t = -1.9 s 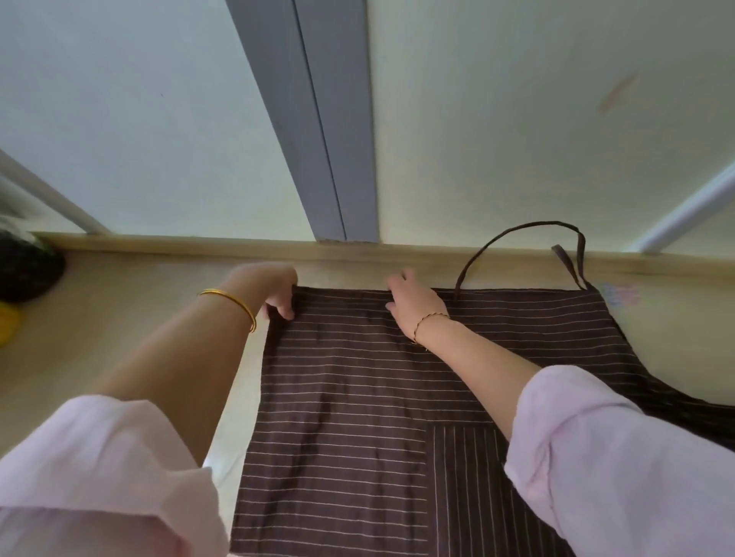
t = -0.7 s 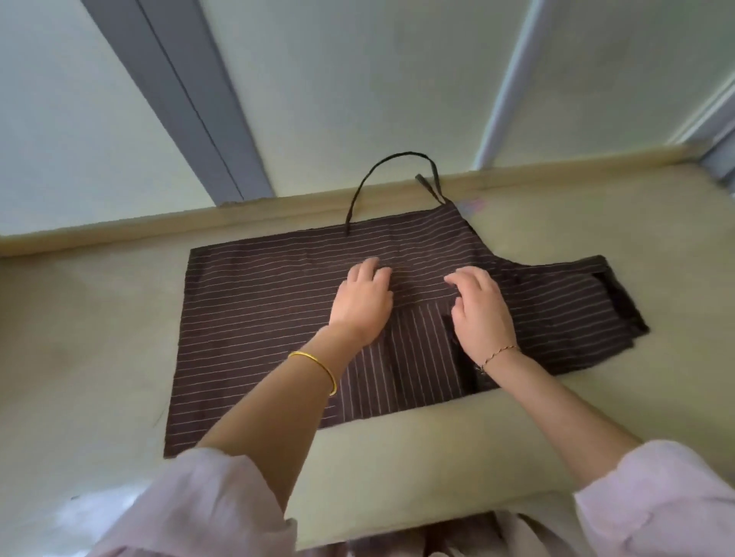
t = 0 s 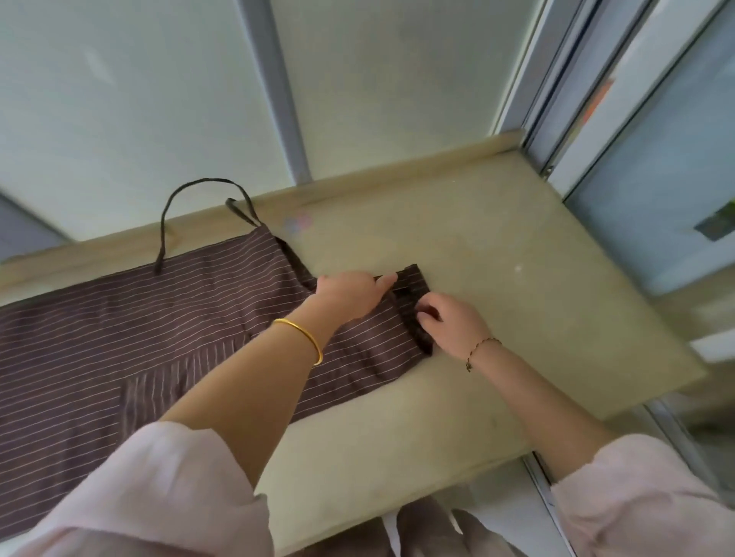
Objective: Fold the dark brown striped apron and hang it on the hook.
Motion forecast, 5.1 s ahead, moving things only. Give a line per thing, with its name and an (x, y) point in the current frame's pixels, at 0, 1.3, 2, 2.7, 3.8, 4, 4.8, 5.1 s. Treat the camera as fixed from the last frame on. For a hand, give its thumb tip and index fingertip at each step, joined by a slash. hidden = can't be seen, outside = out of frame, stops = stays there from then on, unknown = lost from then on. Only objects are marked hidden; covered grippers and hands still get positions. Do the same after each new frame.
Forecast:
dark brown striped apron: (184, 350) (193, 338) (198, 334) (208, 329) (221, 318) (224, 317) (225, 316) (233, 313)
left hand: (393, 275)/(367, 298) (417, 288)/(401, 291) (399, 292)/(407, 286) (438, 278)/(416, 287) (434, 275)/(441, 256) (450, 278)/(454, 264) (440, 259)/(438, 254) (453, 263)/(450, 255)
right hand: (421, 312)/(415, 308) (441, 295)/(437, 296) (455, 302)/(441, 295) (448, 285)/(441, 301) (460, 287)/(459, 293) (466, 284)/(464, 292) (457, 283)/(467, 290) (463, 287)/(475, 292)

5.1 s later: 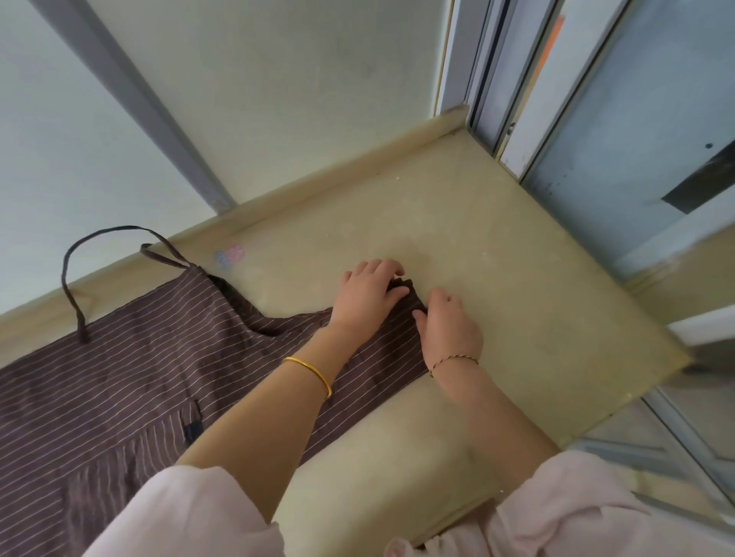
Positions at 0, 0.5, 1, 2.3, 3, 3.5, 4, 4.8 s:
dark brown striped apron: (149, 396) (103, 420) (98, 411) (193, 395) (166, 409) (141, 426) (141, 426) (131, 383)
left hand: (403, 280)/(400, 269) (261, 319)/(269, 321) (250, 310)/(266, 304) (271, 298)/(281, 293) (279, 337)/(278, 315) (252, 357)/(240, 323) (203, 363)/(191, 331) (174, 235)/(186, 224)
right hand: (419, 305)/(433, 307) (324, 310)/(334, 303) (331, 308)/(351, 302) (300, 327)/(318, 321) (302, 352)/(298, 332) (288, 359)/(285, 324) (248, 369)/(254, 331) (241, 344)/(256, 314)

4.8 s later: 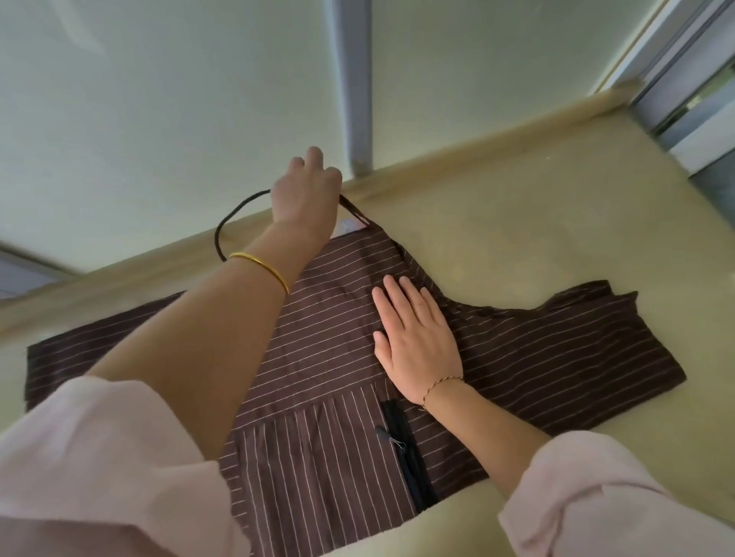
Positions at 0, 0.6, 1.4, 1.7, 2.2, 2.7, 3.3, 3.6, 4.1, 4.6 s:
dark brown striped apron: (339, 373) (343, 404) (310, 389) (310, 388) (303, 403) (324, 499) (369, 495) (376, 531) (348, 490) (379, 441)
left hand: (311, 195)/(322, 183) (281, 170)/(296, 142) (245, 201)/(238, 176) (245, 261)/(238, 234) (223, 317)/(217, 287) (186, 523)/(222, 458) (368, 524)/(397, 472) (393, 505)/(427, 448) (273, 509)/(272, 482) (82, 526)/(15, 544)
right hand: (378, 327)/(384, 294) (377, 327)/(383, 294) (347, 236)/(340, 222) (347, 255)/(336, 229) (348, 257)/(350, 256) (418, 399)/(421, 390) (523, 509)/(488, 444) outside (394, 503)/(381, 457) (309, 464)/(304, 392)

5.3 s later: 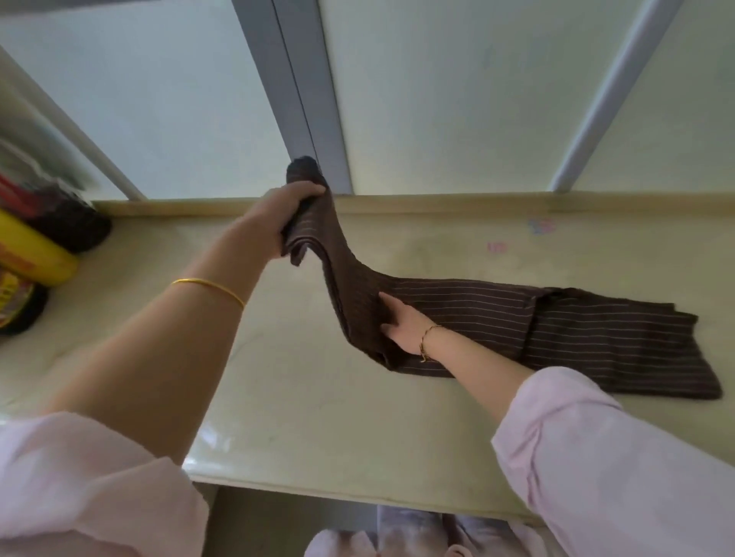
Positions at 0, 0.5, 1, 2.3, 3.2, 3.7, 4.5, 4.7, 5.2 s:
dark brown striped apron: (459, 322) (557, 335) (547, 374) (521, 367) (528, 358) (545, 352) (552, 342) (549, 346) (546, 345)
left hand: (327, 194)/(322, 207) (573, 279)/(566, 269) (499, 342)/(462, 329) (547, 276)/(537, 242) (567, 257)/(561, 262) (548, 247)/(549, 248) (554, 233)/(552, 232) (547, 237)/(551, 230) (550, 278)/(553, 255)
right hand: (380, 323)/(378, 289) (665, 303)/(627, 323) (624, 315)/(627, 325) (605, 296)/(608, 292) (608, 289)/(605, 286) (600, 257)/(605, 259) (597, 253)/(596, 253) (595, 259)/(600, 252) (558, 298)/(566, 273)

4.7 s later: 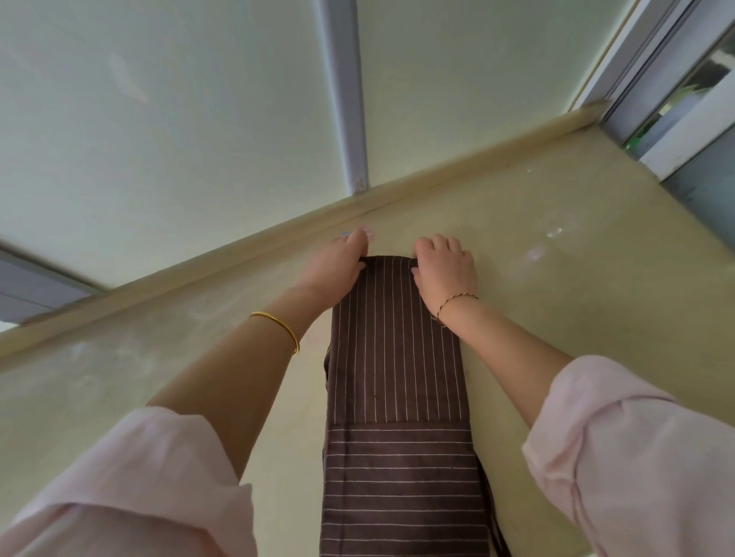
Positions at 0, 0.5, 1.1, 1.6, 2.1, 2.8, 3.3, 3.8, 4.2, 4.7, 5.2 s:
dark brown striped apron: (399, 408) (397, 405) (397, 405) (395, 407) (386, 383) (381, 380) (382, 385) (384, 389) (354, 323) (375, 378) (388, 401)
left hand: (361, 259)/(363, 246) (378, 314)/(376, 275) (418, 530)/(390, 498) (386, 540)/(384, 525) (307, 364)/(344, 394) (328, 379)/(303, 366) (363, 359)/(353, 314) (351, 357)/(332, 323) (329, 317)/(322, 292) (376, 440)/(371, 409) (346, 422)/(334, 420)
right hand: (418, 263)/(421, 252) (397, 326)/(396, 292) (421, 380)/(409, 349) (431, 395)/(418, 398) (420, 395)/(440, 350) (439, 393)/(444, 368) (481, 299)/(458, 268) (376, 354)/(376, 317) (356, 291)/(361, 275) (426, 423)/(419, 401) (412, 389)/(421, 374)

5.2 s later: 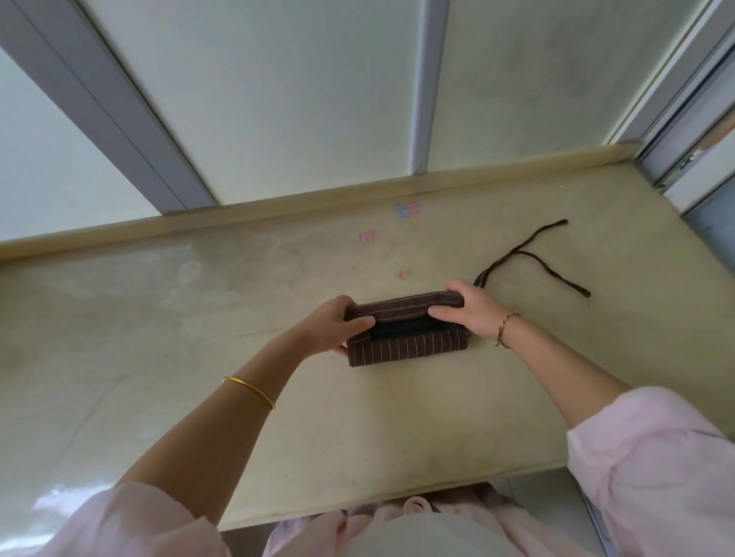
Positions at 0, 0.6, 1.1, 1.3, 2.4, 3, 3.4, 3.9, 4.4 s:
dark brown striped apron: (405, 330) (412, 325) (417, 320) (408, 325) (414, 303) (416, 313) (402, 291) (406, 237) (418, 269)
left hand: (374, 316)/(364, 318) (410, 300)/(403, 284) (423, 291)/(425, 287) (405, 293)/(414, 289) (424, 284)/(426, 282) (413, 281)/(422, 289) (372, 275)/(376, 273) (372, 238)/(378, 241) (384, 254)/(389, 263)
right hand: (428, 308)/(437, 304) (423, 298)/(446, 290) (423, 279)/(437, 278) (487, 259)/(473, 249) (433, 256)/(431, 275) (430, 257)/(416, 221) (430, 239)/(427, 251) (382, 307)/(373, 328) (409, 239)/(412, 253)

